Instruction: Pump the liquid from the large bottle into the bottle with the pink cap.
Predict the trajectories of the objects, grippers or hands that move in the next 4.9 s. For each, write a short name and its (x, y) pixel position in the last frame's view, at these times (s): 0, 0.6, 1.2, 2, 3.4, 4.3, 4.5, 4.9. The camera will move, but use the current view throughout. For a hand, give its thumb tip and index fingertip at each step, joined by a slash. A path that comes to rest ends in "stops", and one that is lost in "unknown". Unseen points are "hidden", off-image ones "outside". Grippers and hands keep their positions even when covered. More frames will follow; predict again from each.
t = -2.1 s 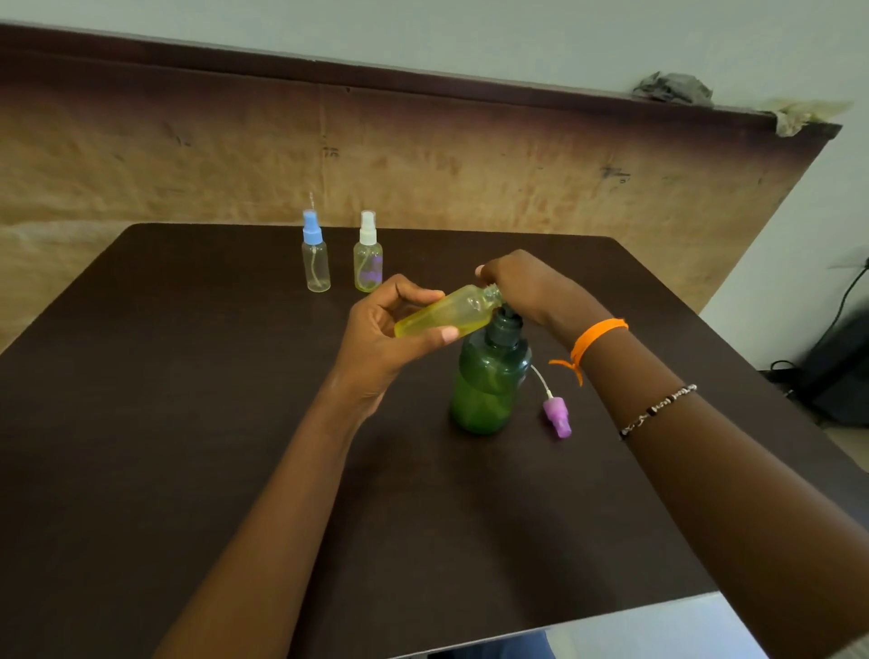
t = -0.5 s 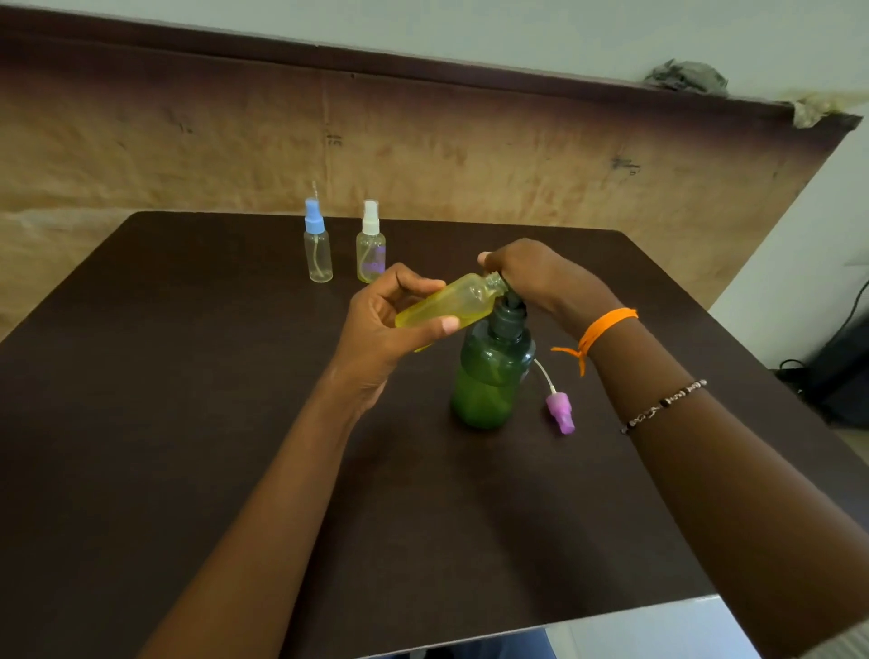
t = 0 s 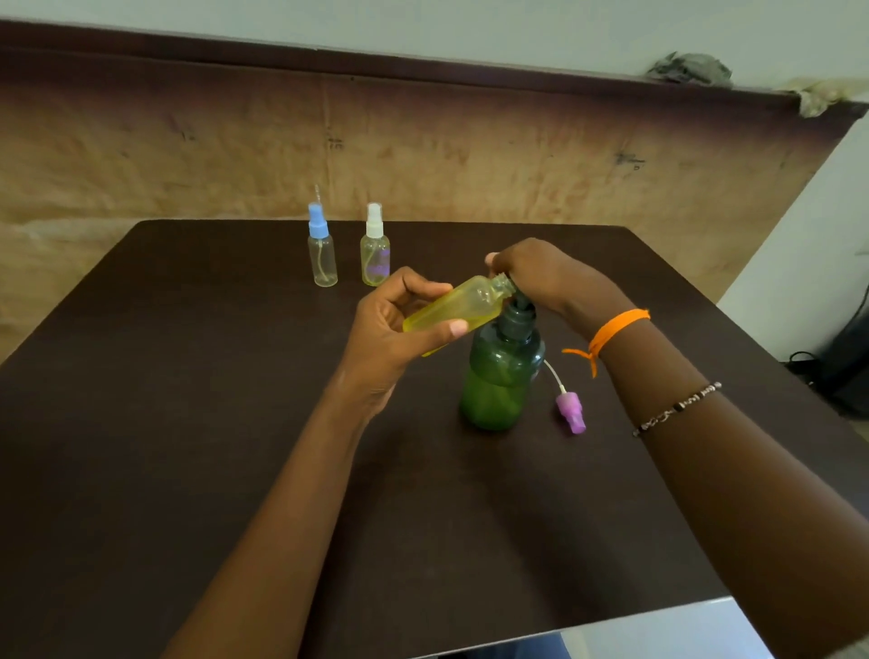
right hand: (493, 262)/(488, 272) (489, 252)/(489, 283) (489, 222)/(481, 269) (475, 221)/(482, 258) (464, 230)/(485, 268) (461, 235)/(493, 263) (459, 231)/(491, 262) (457, 228)/(487, 265)

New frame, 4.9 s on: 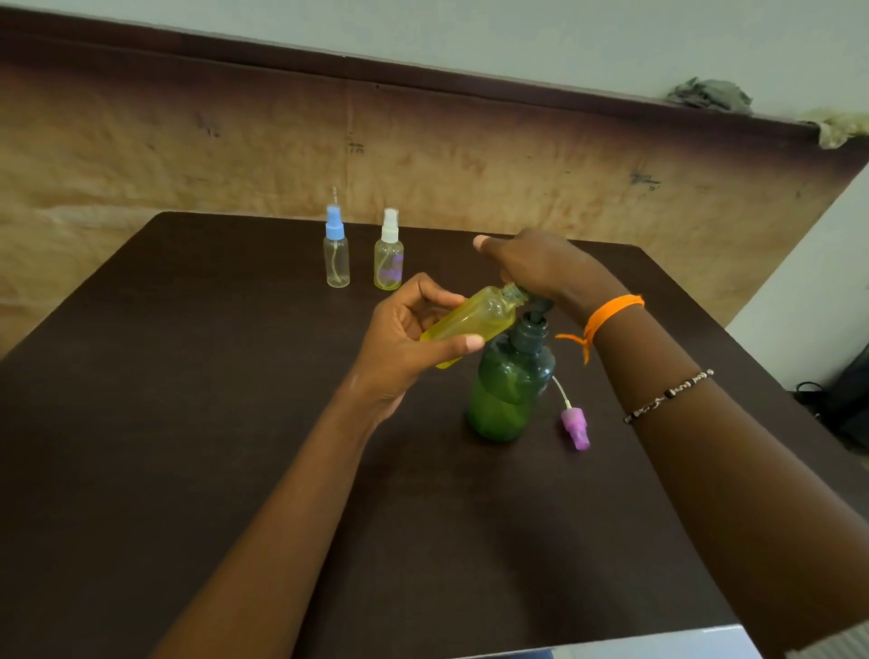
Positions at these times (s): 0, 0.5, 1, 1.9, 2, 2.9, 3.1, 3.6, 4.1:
right hand: (474, 237)/(501, 276) (470, 242)/(500, 275) (476, 242)/(496, 280) (472, 247)/(487, 282) (473, 244)/(488, 279) (478, 241)/(495, 277) (475, 245)/(494, 282) (478, 253)/(497, 287) (477, 255)/(496, 289)

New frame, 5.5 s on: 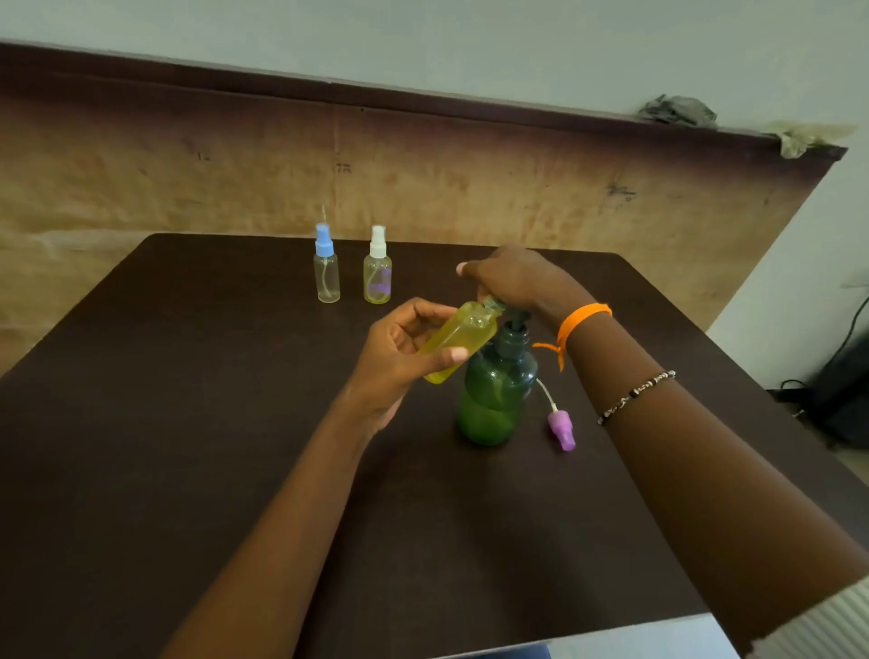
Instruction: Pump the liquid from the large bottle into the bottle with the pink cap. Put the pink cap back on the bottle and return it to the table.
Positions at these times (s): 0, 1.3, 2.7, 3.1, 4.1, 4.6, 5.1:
small bottle of yellow liquid: (460, 337) (460, 342) (450, 349) (454, 346) (435, 347) (432, 341) (424, 341)
pink spray cap with tube: (561, 428) (561, 428) (561, 428) (561, 428) (588, 358) (538, 232) (440, 273)
left hand: (474, 363)/(457, 322) (466, 362)/(454, 328) (467, 374)/(449, 328) (464, 367)/(461, 320) (449, 363)/(442, 312) (440, 359)/(438, 312) (441, 352)/(442, 307)
right hand: (453, 263)/(478, 293) (465, 272)/(471, 289) (443, 281)/(470, 307) (513, 214)/(475, 266) (572, 358)/(592, 347) (515, 239)/(520, 223) (438, 292)/(426, 269)

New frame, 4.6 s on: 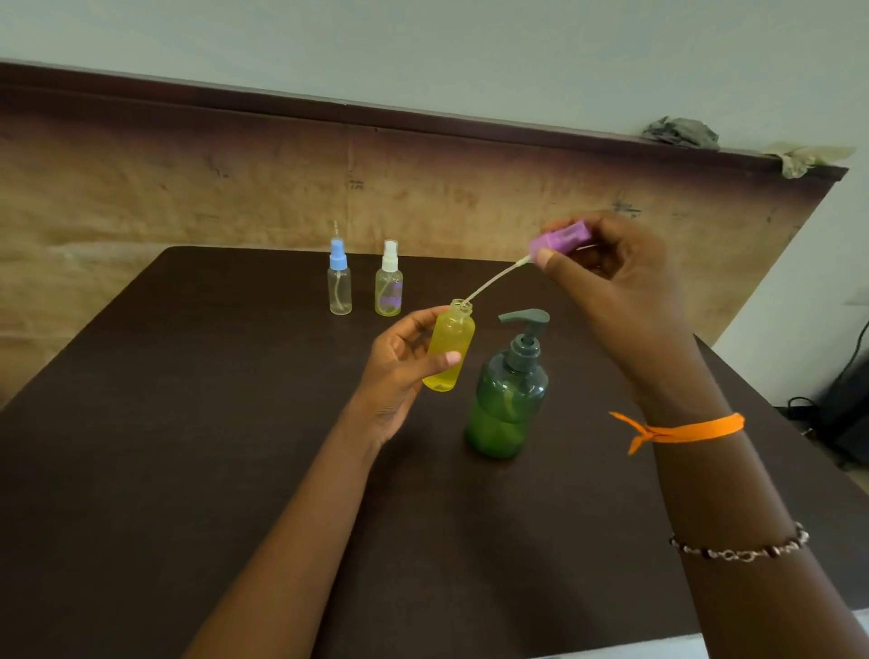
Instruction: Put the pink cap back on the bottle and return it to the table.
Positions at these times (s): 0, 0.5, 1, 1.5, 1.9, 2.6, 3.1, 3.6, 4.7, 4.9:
small bottle of yellow liquid: (449, 347) (443, 345) (426, 335) (432, 335) (430, 333) (428, 330) (424, 315) (410, 309) (414, 314) (432, 301)
pink spray cap with tube: (558, 240) (462, 279) (436, 270) (444, 271) (442, 274) (438, 264) (434, 250) (423, 239) (424, 277) (437, 269)
left hand: (457, 364)/(455, 318) (462, 355)/(460, 313) (433, 334)/(439, 304) (436, 334)/(440, 304) (435, 334)/(441, 302) (417, 315)/(445, 300) (425, 312)/(427, 287) (401, 298)/(455, 310) (362, 314)/(374, 298) (356, 314)/(360, 299)
right hand: (534, 248)/(538, 234) (458, 298)/(446, 276) (422, 284)/(429, 275) (411, 280)/(459, 303) (437, 297)/(420, 269) (431, 291)/(419, 265) (409, 261)/(425, 247) (413, 260)/(406, 239) (407, 321)/(417, 309) (424, 311)/(439, 297)

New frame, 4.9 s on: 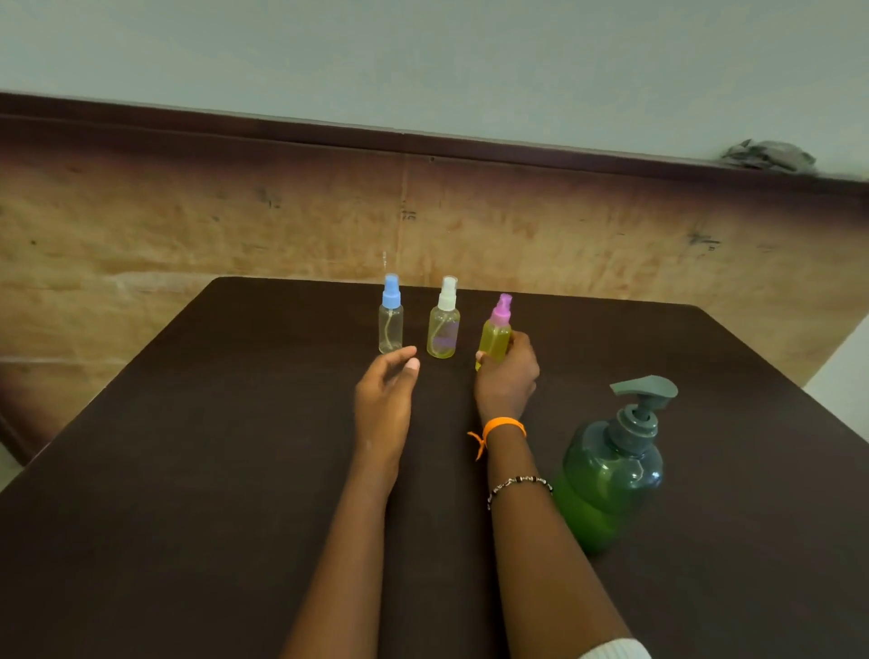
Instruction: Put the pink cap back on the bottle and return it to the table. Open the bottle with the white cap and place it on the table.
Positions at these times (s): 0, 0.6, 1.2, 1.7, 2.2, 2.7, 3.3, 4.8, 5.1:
small clear bottle with purple print: (443, 332) (443, 332) (443, 346) (462, 431) (478, 481) (473, 474) (486, 483) (523, 558) (505, 486)
white spray cap with tube: (448, 294) (448, 294) (452, 306) (469, 371) (516, 445) (512, 448) (526, 452) (556, 455) (577, 457)
left hand: (414, 360)/(420, 344) (419, 362)/(416, 347) (408, 364)/(407, 345) (479, 415)/(469, 387) (510, 464)/(472, 468) (502, 485)/(483, 450) (525, 490)/(485, 470) (536, 521)/(559, 484) (550, 515)/(525, 445)
right hand: (485, 354)/(501, 339) (479, 350)/(514, 345) (435, 358)/(455, 337) (450, 448)/(461, 407) (468, 447)/(507, 446) (479, 449)/(498, 442) (489, 455)/(499, 423) (548, 448)/(533, 377) (529, 451)/(546, 423)

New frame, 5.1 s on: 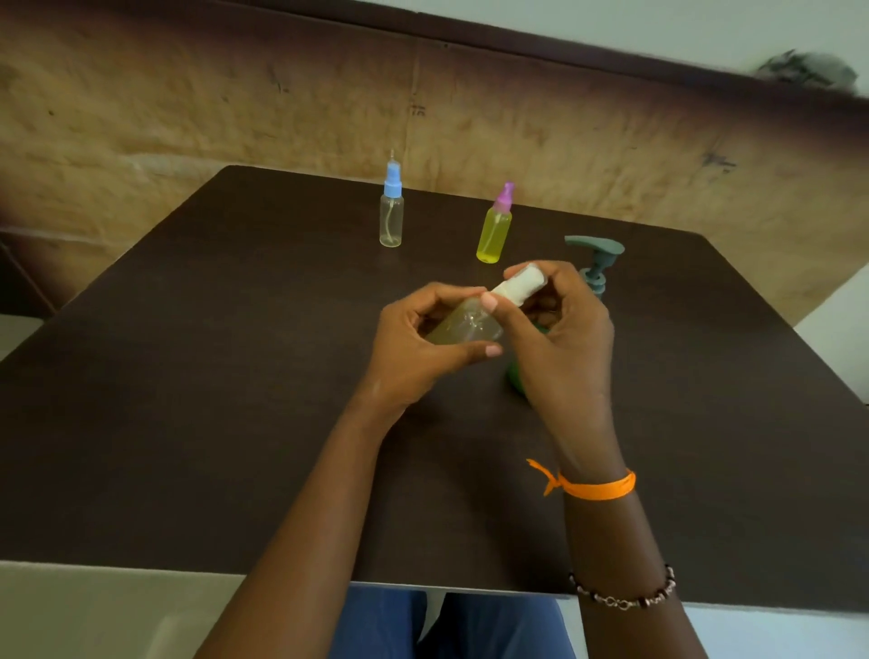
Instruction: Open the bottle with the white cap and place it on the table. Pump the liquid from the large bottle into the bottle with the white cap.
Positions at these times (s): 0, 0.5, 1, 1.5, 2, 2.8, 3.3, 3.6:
small clear bottle with purple print: (464, 326) (477, 366) (481, 344) (483, 350) (493, 346) (524, 271) (529, 276) (517, 278)
white spray cap with tube: (519, 287) (616, 269) (769, 386) (608, 413) stops
left hand: (500, 355)/(487, 297) (491, 335)/(514, 340) (495, 359)/(489, 308) (502, 364)/(495, 314) (521, 349)/(511, 305) (557, 287)/(542, 236) (555, 286)/(540, 241) (541, 283)/(524, 242)
right hand: (485, 292)/(503, 271) (583, 284)/(605, 222) (740, 367)/(780, 368) (591, 402)/(605, 403) (654, 321)/(645, 323) (555, 207)/(543, 247) (551, 201)/(539, 248) (546, 192)/(530, 250)

